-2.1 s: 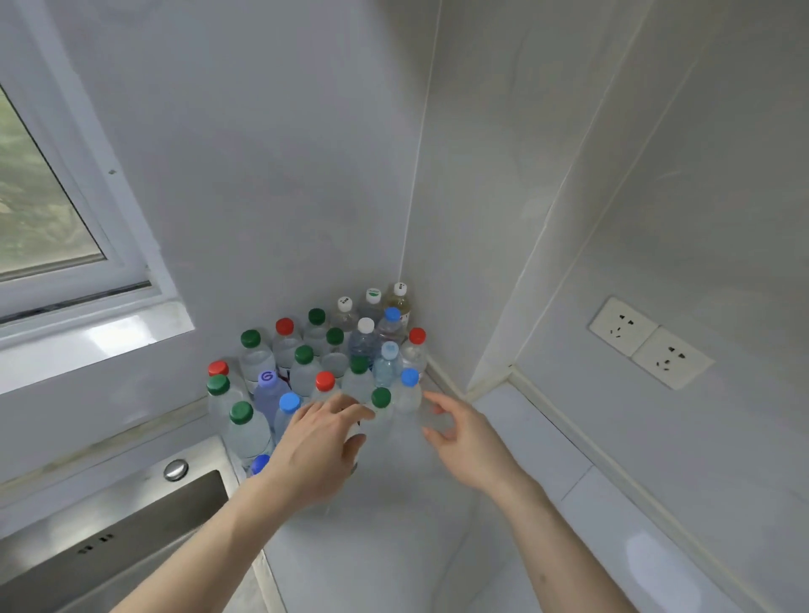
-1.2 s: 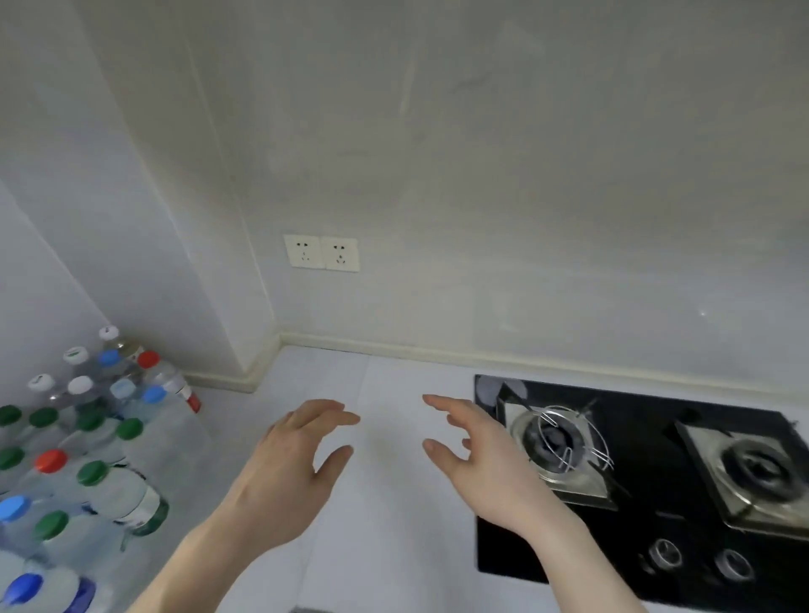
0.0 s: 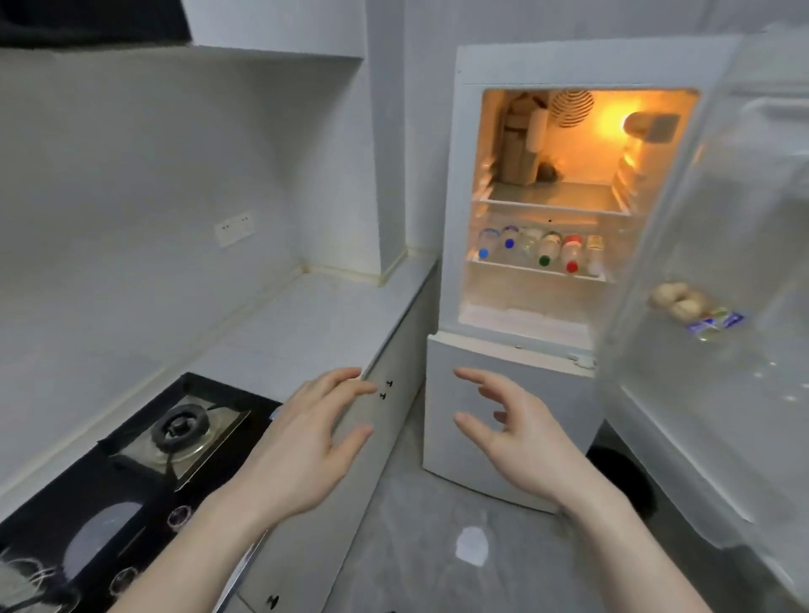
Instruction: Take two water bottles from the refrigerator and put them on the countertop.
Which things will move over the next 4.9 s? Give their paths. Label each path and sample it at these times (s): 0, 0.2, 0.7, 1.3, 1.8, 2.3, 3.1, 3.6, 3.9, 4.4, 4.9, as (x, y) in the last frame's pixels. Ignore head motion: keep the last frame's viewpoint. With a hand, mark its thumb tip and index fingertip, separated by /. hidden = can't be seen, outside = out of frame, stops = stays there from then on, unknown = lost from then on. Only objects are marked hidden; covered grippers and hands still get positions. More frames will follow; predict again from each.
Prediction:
water bottle with blue cap and blue label: (488, 243) (488, 243) (488, 243) (488, 243) (488, 243) (498, 241) (498, 247) (495, 242) (477, 279) (404, 354) (300, 459)
water bottle with dark blue cap: (511, 236) (511, 236) (511, 236) (511, 236) (511, 236) (523, 230) (519, 245) (522, 242) (509, 262) (441, 328) (316, 400)
left hand: (366, 426)/(375, 388) (434, 372)/(444, 344) (466, 289)/(473, 273) (503, 264)/(504, 251) (505, 263)/(503, 247) (501, 263)/(500, 251) (495, 272)/(505, 260) (500, 242)/(501, 239) (473, 259)/(476, 255) (402, 333)/(401, 331) (284, 446)/(280, 442)
right hand: (457, 411)/(453, 367) (510, 371)/(512, 333) (524, 290)/(528, 265) (535, 254)/(539, 239) (522, 242)/(525, 230) (521, 243)/(517, 239) (521, 263)/(514, 249) (526, 235)/(527, 231) (509, 249)/(509, 246) (440, 310)/(440, 310) (305, 389)/(300, 387)

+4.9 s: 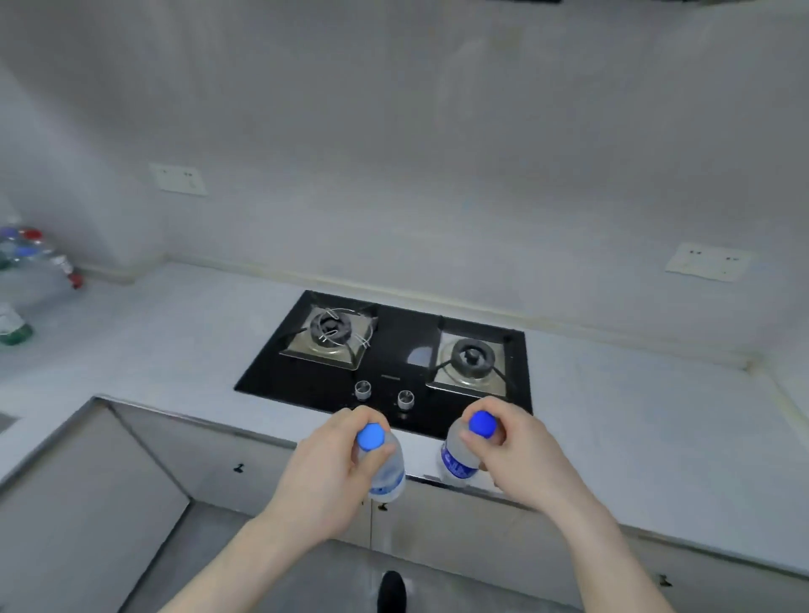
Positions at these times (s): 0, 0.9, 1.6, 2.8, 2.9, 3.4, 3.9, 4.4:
water bottle with blue cap and blue label: (383, 466) (171, 358) (13, 358) (25, 273) (33, 267) (42, 271) stops
water bottle with dark blue cap: (464, 450) (245, 328) (108, 316) (63, 280) (71, 280) (79, 273) (82, 283) (21, 326)
left hand: (377, 441)/(377, 435) (160, 335)/(153, 331) outside (5, 238)/(2, 235) (13, 235)/(9, 232) (28, 240)/(23, 237) (20, 238)/(19, 237) outside
right hand: (460, 429)/(457, 422) (233, 310)/(234, 305) (81, 298)/(83, 292) (40, 260)/(35, 255) (50, 260)/(46, 256) (61, 252)/(57, 249) (61, 259)/(56, 257) outside

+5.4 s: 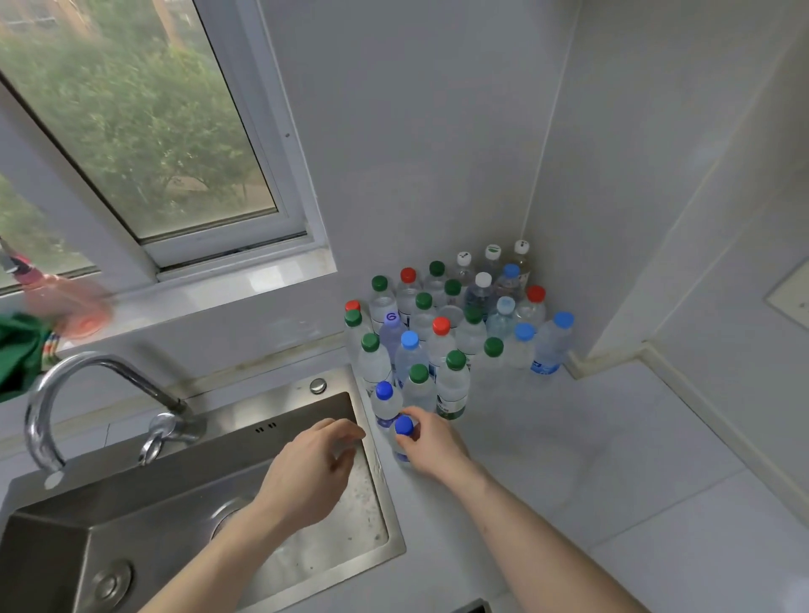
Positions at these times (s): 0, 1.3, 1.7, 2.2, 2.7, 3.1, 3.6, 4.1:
left hand: (347, 443)/(365, 432) (459, 595)/(487, 600) outside unknown
right hand: (398, 435)/(401, 416) outside unknown

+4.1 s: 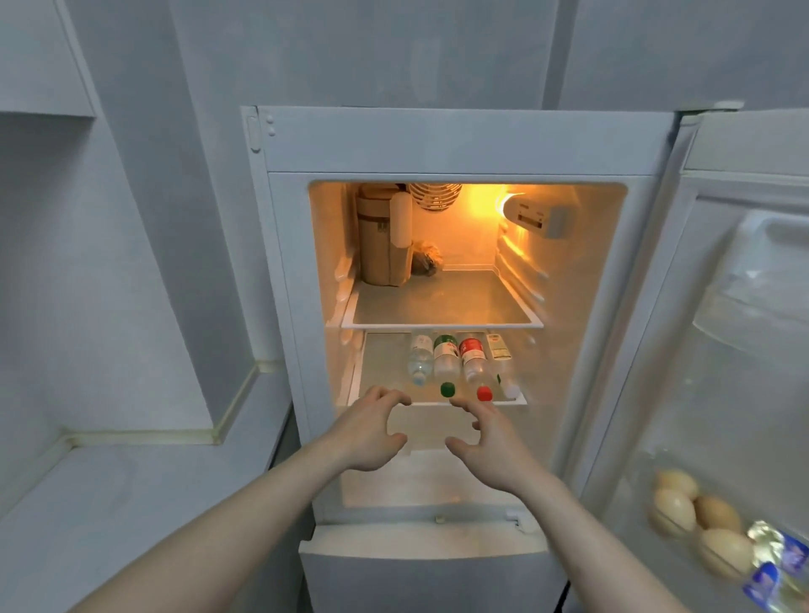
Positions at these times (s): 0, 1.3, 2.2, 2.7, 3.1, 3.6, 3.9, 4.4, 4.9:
clear water bottle with pale blue cap: (421, 359) (420, 357) (403, 369) (323, 505) outside hidden hidden hidden hidden
water bottle with green cap: (446, 363) (447, 365) (438, 364) (383, 458) outside hidden hidden hidden hidden
left hand: (406, 435)/(411, 399) (413, 398)/(425, 377) (391, 368)/(393, 360) (322, 462)/(314, 465) outside unknown
right hand: (447, 439)/(451, 398) (446, 406)/(439, 377) (439, 349)/(440, 341) (365, 419)/(367, 414) outside unknown

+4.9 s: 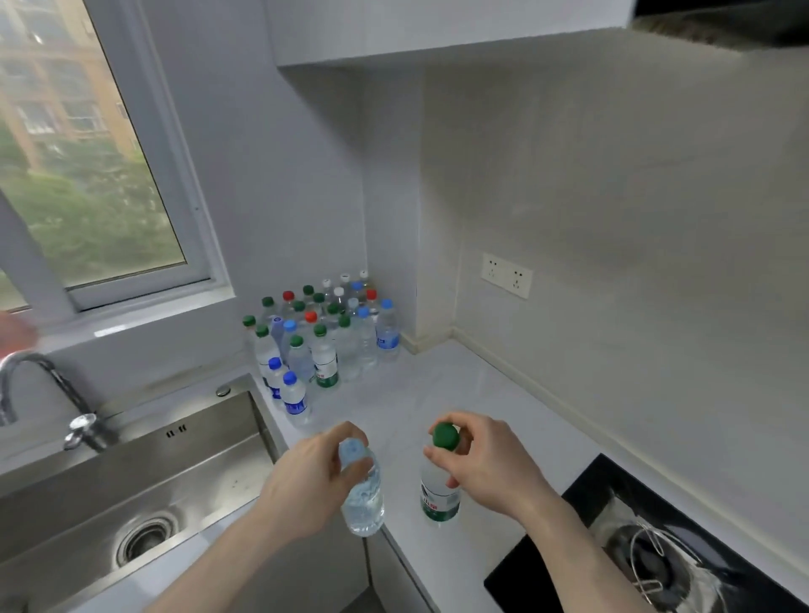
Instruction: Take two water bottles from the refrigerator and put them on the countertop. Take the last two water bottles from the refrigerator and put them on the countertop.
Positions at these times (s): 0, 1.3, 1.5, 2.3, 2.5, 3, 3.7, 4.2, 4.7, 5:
clear water bottle with pale blue cap: (360, 490) (319, 374) (317, 370) (313, 369) (314, 367) (310, 368) (310, 368) hidden hidden hidden
water bottle with green cap: (441, 478) (353, 366) (345, 364) (334, 362) (334, 361) (334, 361) (334, 361) hidden hidden hidden
left hand: (367, 453)/(359, 448) (322, 352)/(319, 348) (320, 349)/(317, 343) (307, 346)/(313, 339) (304, 347)/(314, 340) (305, 355)/(317, 345) (423, 414)/(442, 406) outside unknown
right hand: (426, 444)/(433, 440) (350, 346)/(353, 345) (343, 344)/(345, 343) (331, 342)/(333, 336) (334, 342)/(339, 329) (344, 350)/(343, 335) (460, 457)/(475, 426) outside unknown

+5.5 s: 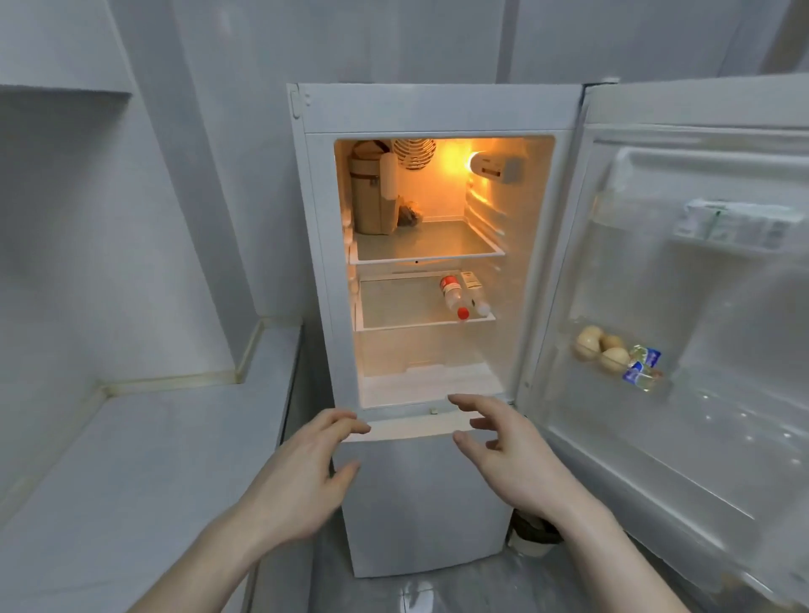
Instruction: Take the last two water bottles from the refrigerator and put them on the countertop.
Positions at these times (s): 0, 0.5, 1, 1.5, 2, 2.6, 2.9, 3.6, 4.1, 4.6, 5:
water bottle with red cap: (454, 296) (454, 296) (454, 296) (458, 288) (442, 293) (419, 295) (411, 289) (410, 293) (383, 402) (294, 512) outside
bottle with white cap and pale label: (475, 293) (475, 293) (475, 293) (475, 293) (479, 285) (469, 290) (458, 290) (448, 285) (425, 365) (325, 458) outside
left hand: (361, 451)/(372, 421) (428, 347)/(435, 330) (458, 324)/(467, 301) (463, 324)/(473, 304) (436, 324)/(443, 312) (425, 322)/(431, 312) (415, 300)/(419, 296) (411, 293)/(414, 287) (382, 380)/(380, 375) (290, 506)/(284, 497) outside
right hand: (459, 427)/(450, 391) (476, 335)/(473, 311) (479, 320)/(480, 299) (477, 319)/(482, 298) (465, 311)/(478, 294) (458, 319)/(456, 305) (446, 311)/(452, 300) (453, 280)/(452, 270) (416, 346)/(412, 331) (321, 452)/(308, 437) outside

